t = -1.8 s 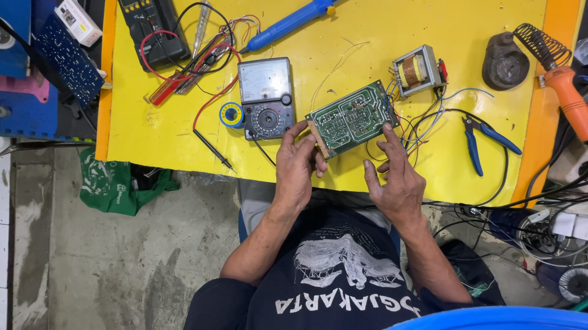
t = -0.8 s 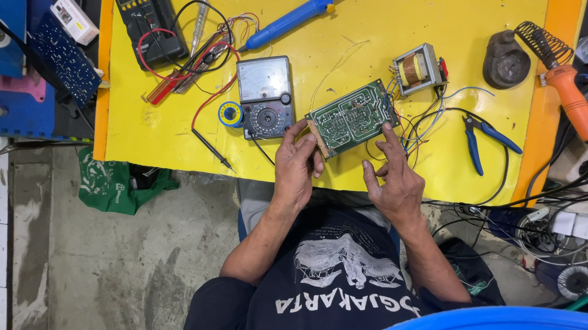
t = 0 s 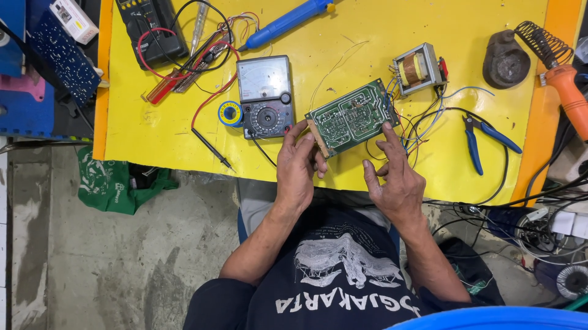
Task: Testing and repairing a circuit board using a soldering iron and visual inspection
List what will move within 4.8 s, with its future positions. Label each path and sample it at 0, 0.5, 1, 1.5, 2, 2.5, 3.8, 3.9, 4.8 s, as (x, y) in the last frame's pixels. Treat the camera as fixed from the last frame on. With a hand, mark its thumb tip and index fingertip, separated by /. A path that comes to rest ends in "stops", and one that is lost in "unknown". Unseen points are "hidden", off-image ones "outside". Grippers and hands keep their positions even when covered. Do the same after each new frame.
left hand: (310, 138)/(307, 125) (306, 138)/(306, 125) (311, 139)/(306, 125) (315, 139)/(308, 123) (315, 139)/(308, 123) (315, 140)/(307, 125) (311, 144)/(303, 129) (311, 145)/(303, 130) (315, 145)/(316, 135)

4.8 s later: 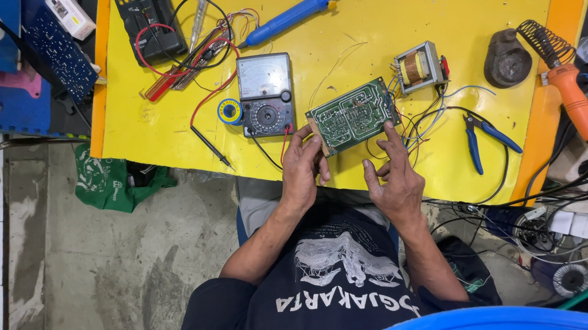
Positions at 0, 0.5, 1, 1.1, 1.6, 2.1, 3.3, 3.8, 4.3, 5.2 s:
right hand: (369, 160)/(381, 145) (369, 160)/(381, 145) (369, 160)/(382, 145) (368, 159)/(382, 143) (370, 158)/(383, 143) (375, 157)/(392, 141) (371, 158)/(389, 140) (370, 163)/(385, 146) stops

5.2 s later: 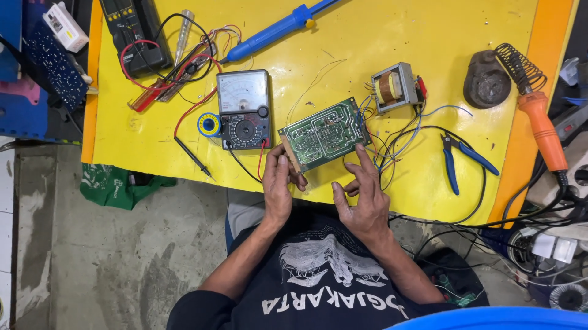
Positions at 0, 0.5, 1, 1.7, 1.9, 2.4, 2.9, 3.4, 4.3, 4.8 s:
left hand: (281, 158)/(288, 146) (282, 157)/(290, 146) (283, 157)/(291, 145) (283, 160)/(291, 148) (282, 160)/(291, 148) (279, 161)/(290, 150) (280, 161)/(291, 150) (280, 160)/(291, 149) (288, 158)/(292, 162) (289, 157)/(294, 159)
right hand: (338, 182)/(349, 166) (337, 183)/(347, 166) (337, 182)/(348, 165) (334, 183)/(345, 166) (329, 184)/(339, 165) (310, 181)/(312, 154) (308, 180)/(309, 154) (309, 179)/(306, 154) (317, 184)/(324, 168) (315, 187)/(323, 171)

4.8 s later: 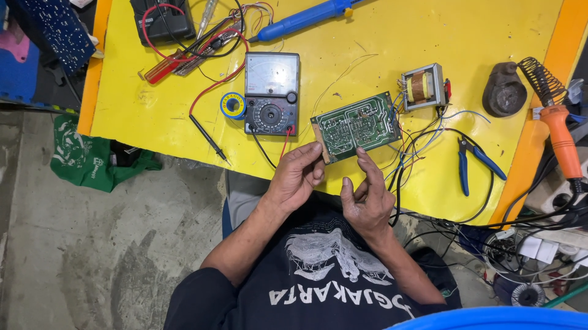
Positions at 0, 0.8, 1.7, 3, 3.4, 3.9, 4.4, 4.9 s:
right hand: (349, 178)/(361, 162) (349, 178)/(360, 162) (347, 178)/(358, 164) (314, 172)/(339, 137) stops

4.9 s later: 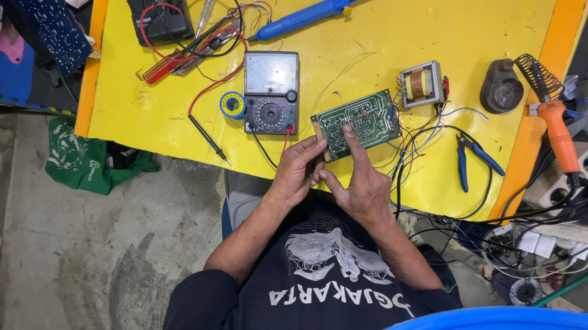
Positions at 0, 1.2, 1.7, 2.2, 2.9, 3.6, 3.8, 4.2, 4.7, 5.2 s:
right hand: (319, 168)/(344, 134) (313, 173)/(334, 140) (313, 175)/(333, 142) (315, 174)/(334, 143) (313, 173)/(332, 142) (313, 172)/(332, 141) (314, 171)/(332, 140) (314, 171)/(333, 140) (312, 172)/(332, 141) (345, 178)/(362, 156)

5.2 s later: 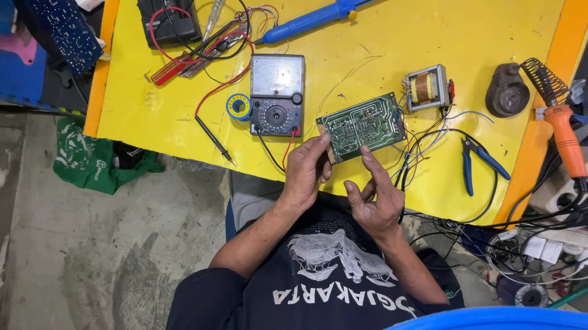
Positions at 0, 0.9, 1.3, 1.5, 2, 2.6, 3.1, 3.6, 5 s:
left hand: (330, 138)/(331, 149) (338, 138)/(335, 146) (315, 139)/(328, 140) (316, 145)/(329, 140) (325, 146)/(331, 143) (322, 145)/(331, 142) (319, 146)/(328, 140) (312, 159)/(317, 147) (354, 164)/(359, 127)
right hand: (349, 180)/(365, 159) (352, 190)/(361, 174) (351, 186)/(361, 168) (344, 180)/(363, 155) (323, 173)/(351, 137) (325, 174)/(351, 140) (328, 174)/(353, 141) (334, 171)/(361, 140) (363, 177)/(384, 156)

